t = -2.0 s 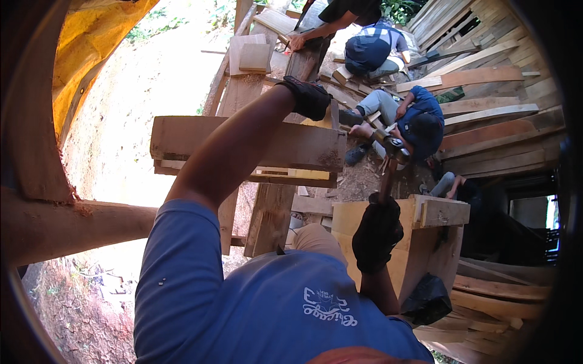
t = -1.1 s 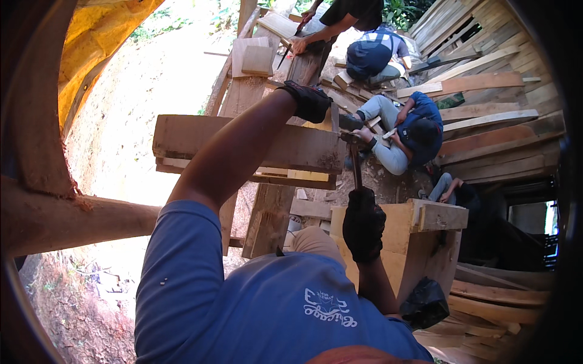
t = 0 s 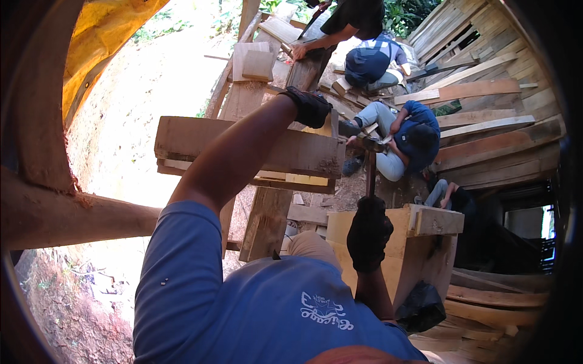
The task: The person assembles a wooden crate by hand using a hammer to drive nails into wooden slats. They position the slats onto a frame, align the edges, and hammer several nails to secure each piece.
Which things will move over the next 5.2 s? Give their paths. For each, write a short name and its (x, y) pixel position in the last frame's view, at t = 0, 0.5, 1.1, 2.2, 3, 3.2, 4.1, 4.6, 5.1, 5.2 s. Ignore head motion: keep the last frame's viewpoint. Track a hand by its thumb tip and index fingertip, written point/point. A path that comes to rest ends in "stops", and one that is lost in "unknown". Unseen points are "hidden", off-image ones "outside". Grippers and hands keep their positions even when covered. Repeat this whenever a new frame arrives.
hammer with wooden handle: (372, 167) (414, 203) (417, 185) (393, 190) (370, 166) (356, 170) (431, 189) (363, 162) (402, 174) (378, 188)
left hand: (314, 120)/(320, 114) (316, 119)/(322, 113) (314, 119)/(322, 114) (315, 120)/(322, 116) (312, 119)/(321, 113) (312, 119)/(321, 113) (315, 122)/(325, 115) (312, 121)/(321, 114) (300, 118)/(316, 116) (293, 122)/(307, 122)
right hand: (362, 207)/(363, 205) (368, 210)/(367, 207) (379, 210)/(375, 212) (360, 215)/(360, 211) (371, 206)/(368, 206) (365, 207)/(364, 207) (378, 212)/(377, 207) (365, 207)/(364, 205) (383, 206)/(379, 209) (370, 216)/(366, 218)

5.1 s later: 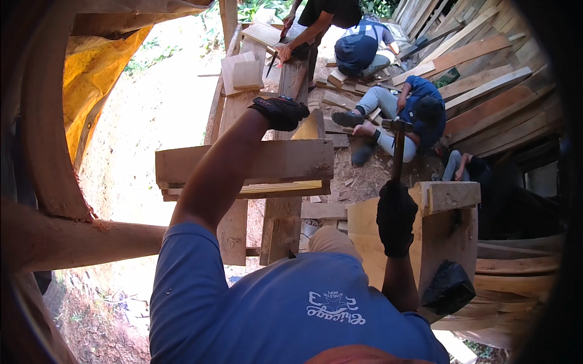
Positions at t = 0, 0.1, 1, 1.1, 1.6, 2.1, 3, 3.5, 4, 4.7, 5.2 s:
hammer with wooden handle: (398, 153) (380, 172) (342, 213) (344, 216) (346, 219) (351, 208) (399, 156) (361, 156) (414, 142) (423, 137) (409, 183)
slatted wooden crate: (251, 166) (246, 169) hidden hidden hidden (286, 165) (260, 162) (264, 156) (261, 159) (255, 162) (250, 172)
right hand: (385, 189)/(382, 193) (376, 202)/(373, 205) (345, 227)/(339, 230) (345, 228)/(340, 234) (346, 231)/(341, 235) (352, 223)/(349, 230) (386, 193)/(388, 186) (373, 192)/(374, 183) (382, 198)/(384, 194) (392, 196)/(396, 184) (393, 221)/(390, 225)

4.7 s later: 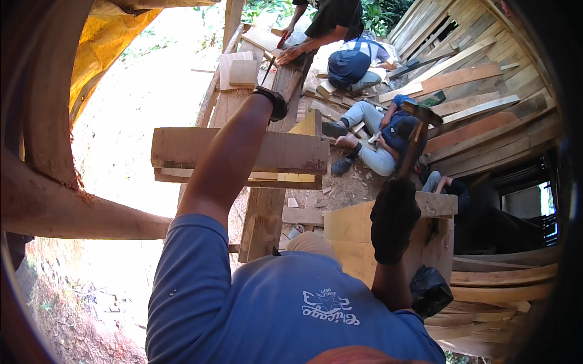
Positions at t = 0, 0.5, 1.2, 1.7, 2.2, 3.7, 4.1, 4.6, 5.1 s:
hammer with wooden handle: (414, 144) (396, 186) (339, 216) (307, 188) (307, 185) hidden hidden (302, 186) (285, 172)
slatted wooden crate: (250, 155) (247, 161) (250, 219) (251, 223) (247, 219) (250, 142) (234, 163) (233, 170) (258, 192)
left hand: (281, 112)/(275, 118) (303, 136)/(291, 140) (283, 270)/(282, 251) (288, 274)/(291, 268) (268, 247)/(259, 229) (193, 159)/(178, 144) (187, 192)/(175, 189) (235, 232)/(225, 219) (306, 165)/(315, 158)
right hand: (382, 194)/(386, 183) (379, 220)/(377, 224) (334, 232)/(331, 240) (292, 208)/(305, 214) (291, 206)/(307, 206) (301, 160)/(314, 153) (292, 184)/(305, 174) (286, 196)/(298, 184) (281, 202)/(288, 192)

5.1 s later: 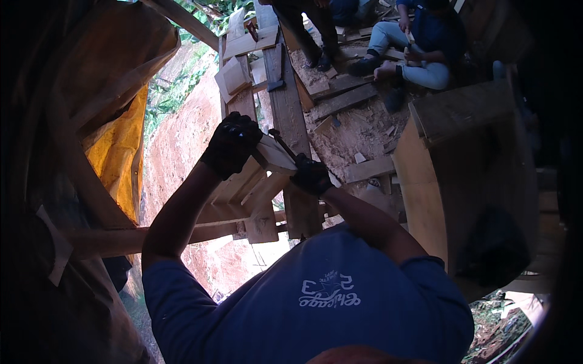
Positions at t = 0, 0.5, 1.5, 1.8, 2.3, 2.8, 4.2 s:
slatted wooden crate: (244, 182) (244, 183) (242, 183) (243, 181) (250, 179) (250, 179) (226, 170)
left hand: (252, 145)/(257, 135) (250, 148)/(253, 141) (248, 147)/(258, 138) (250, 149)/(259, 139) (252, 151)/(260, 139) (251, 151)/(260, 138) (229, 137)/(215, 117)
right hand: (294, 175)/(299, 162) (291, 175)/(296, 162) (291, 170)/(294, 159) (289, 173)/(295, 161) (305, 159)/(302, 166) (303, 163)/(301, 173) (483, 197)/(489, 195)

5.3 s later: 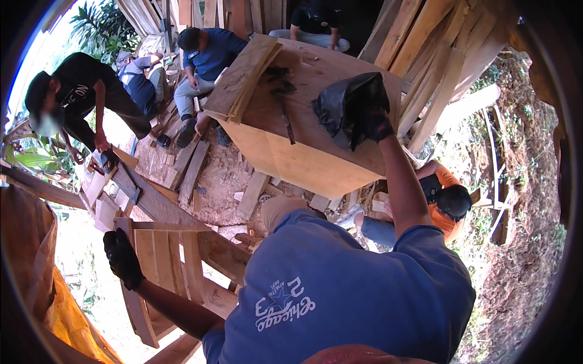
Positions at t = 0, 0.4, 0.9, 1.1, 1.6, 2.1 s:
right hand: (358, 122)/(354, 114) (354, 116)/(351, 104) (365, 114)/(367, 96) (363, 111)/(370, 92) (369, 105)/(374, 87) (372, 113)/(378, 95)

